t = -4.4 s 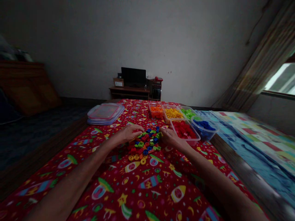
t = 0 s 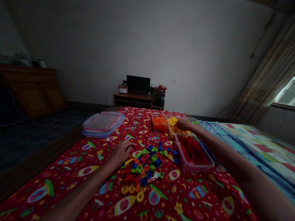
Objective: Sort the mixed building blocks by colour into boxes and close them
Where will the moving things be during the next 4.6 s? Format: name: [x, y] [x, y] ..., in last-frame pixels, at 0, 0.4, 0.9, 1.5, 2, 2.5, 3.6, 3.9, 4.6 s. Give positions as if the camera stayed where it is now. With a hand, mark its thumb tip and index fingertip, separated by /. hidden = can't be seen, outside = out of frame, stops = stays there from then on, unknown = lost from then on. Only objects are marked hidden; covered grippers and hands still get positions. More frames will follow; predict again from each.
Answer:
pile of mixed building blocks: [145, 167] [145, 167] [145, 166] [153, 157] [150, 161] stops
handful of green blocks: hidden hidden hidden hidden hidden [154, 156] [155, 153] [182, 128] [198, 121]
left hand: [131, 147]/[135, 147] [132, 147]/[136, 148] [136, 164]/[138, 148] [155, 167]/[150, 143] [144, 161]/[148, 156] [140, 158]/[146, 151] [148, 151]/[149, 149] [134, 146]/[137, 144] [132, 149]/[133, 148]
right hand: [178, 126]/[176, 128] [179, 122]/[179, 126] [157, 151]/[156, 143] [160, 147]/[157, 144] [158, 160]/[151, 160] [157, 160]/[150, 158] [153, 158]/[149, 152] [179, 132]/[176, 128] [197, 124]/[196, 122]

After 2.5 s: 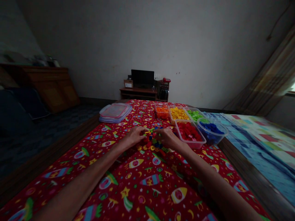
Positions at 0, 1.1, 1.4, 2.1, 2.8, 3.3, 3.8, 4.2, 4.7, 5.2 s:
handful of green blocks: [155, 135] [156, 133] [180, 114] [197, 110] hidden hidden hidden hidden hidden hidden
left hand: [145, 137]/[149, 132] [151, 130]/[152, 130] [140, 127]/[142, 127] [138, 131]/[140, 131] [138, 131]/[140, 132] [138, 131]/[140, 133] [138, 131]/[141, 132] [139, 131]/[141, 132] [147, 135]/[150, 131] [144, 129]/[149, 127]
right hand: [158, 138]/[153, 136] [155, 136]/[152, 132] [177, 117]/[174, 115] [196, 112]/[195, 111] unknown

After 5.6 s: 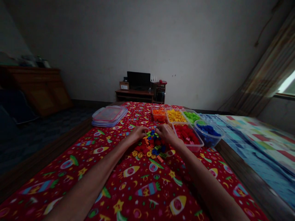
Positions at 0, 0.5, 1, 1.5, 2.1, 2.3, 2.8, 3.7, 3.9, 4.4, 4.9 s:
handful of green blocks: hidden [152, 129] [177, 116] [193, 113] hidden hidden hidden hidden hidden hidden hidden
handful of green blocks: hidden hidden hidden hidden hidden hidden [154, 132] [193, 113] hidden hidden hidden
left hand: [146, 135]/[149, 131] [152, 129]/[149, 119] [149, 132]/[151, 127] [150, 137]/[154, 131] [151, 132]/[150, 129] [152, 130]/[151, 127] [155, 133]/[155, 128] [153, 129]/[155, 128] [165, 144]/[168, 139] [156, 146]/[158, 140] [143, 137]/[149, 135]
right hand: [157, 130]/[156, 134] [152, 133]/[150, 129] [175, 118]/[174, 116] [192, 107]/[190, 108] [160, 131]/[157, 133] [154, 135]/[151, 128] [155, 135]/[151, 136] [192, 113]/[192, 115] [187, 111]/[186, 110] [170, 134]/[167, 136] [164, 136]/[162, 138]

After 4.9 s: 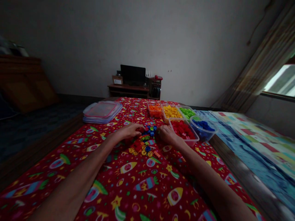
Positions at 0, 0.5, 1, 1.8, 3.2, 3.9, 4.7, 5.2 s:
handful of green blocks: hidden [157, 123] [155, 126] [190, 109] hidden hidden hidden hidden
left hand: [139, 133]/[145, 131] [146, 138]/[146, 138] [153, 126]/[152, 125] [135, 119]/[137, 120] [140, 130]/[142, 128] [137, 127]/[138, 125] [133, 130]/[135, 128] [140, 129]/[139, 130]
right hand: [161, 132]/[159, 134] [156, 124]/[156, 123] [156, 122]/[156, 126] [188, 107]/[188, 107] [158, 132]/[154, 132] [147, 133]/[145, 134] [175, 122]/[168, 119] [174, 119]/[169, 117]

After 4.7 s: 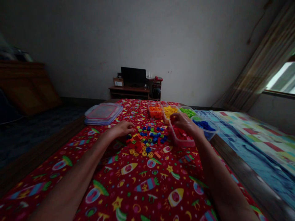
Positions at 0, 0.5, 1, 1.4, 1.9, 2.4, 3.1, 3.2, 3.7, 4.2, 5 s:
handful of red blocks: hidden hidden hidden hidden [148, 128] [176, 122] hidden hidden hidden hidden hidden
left hand: [134, 132]/[135, 129] [140, 131]/[139, 131] [144, 130]/[138, 135] [133, 142]/[131, 142] [151, 127]/[147, 124] [144, 121]/[142, 126] [138, 131]/[140, 129] [139, 133]/[142, 132] [136, 136]/[138, 136] [135, 137]/[141, 138] [139, 137]/[141, 138]
right hand: [175, 123]/[168, 120] [174, 119]/[168, 118] [150, 131]/[150, 130] [152, 131]/[151, 130] [148, 134]/[144, 129] [175, 119]/[174, 115] [161, 127]/[159, 130] [156, 135]/[154, 135] [152, 134]/[150, 136] [146, 142]/[144, 141] [151, 134]/[147, 130]

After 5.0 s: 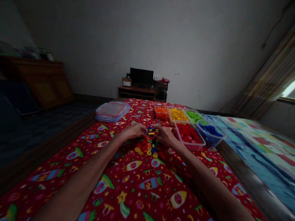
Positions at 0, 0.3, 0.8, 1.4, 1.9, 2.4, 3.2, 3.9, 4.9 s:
handful of orange blocks: hidden hidden [146, 129] [156, 117] [161, 108] hidden hidden hidden hidden
handful of orange blocks: hidden hidden hidden hidden hidden hidden hidden [150, 126] [162, 103]
left hand: [145, 136]/[146, 137] [143, 132]/[147, 130] [143, 130]/[144, 127] [142, 120]/[141, 124] [134, 125]/[137, 124] [142, 130]/[143, 131] [144, 133]/[145, 135] [152, 130]/[152, 124] [136, 126]/[140, 125]
right hand: [156, 134]/[153, 130] [151, 138]/[147, 138] [148, 133]/[147, 135] [158, 120]/[155, 120] [161, 100]/[160, 101] [157, 130]/[156, 133] [153, 141]/[149, 141] [151, 130]/[151, 130] [161, 101]/[161, 100]

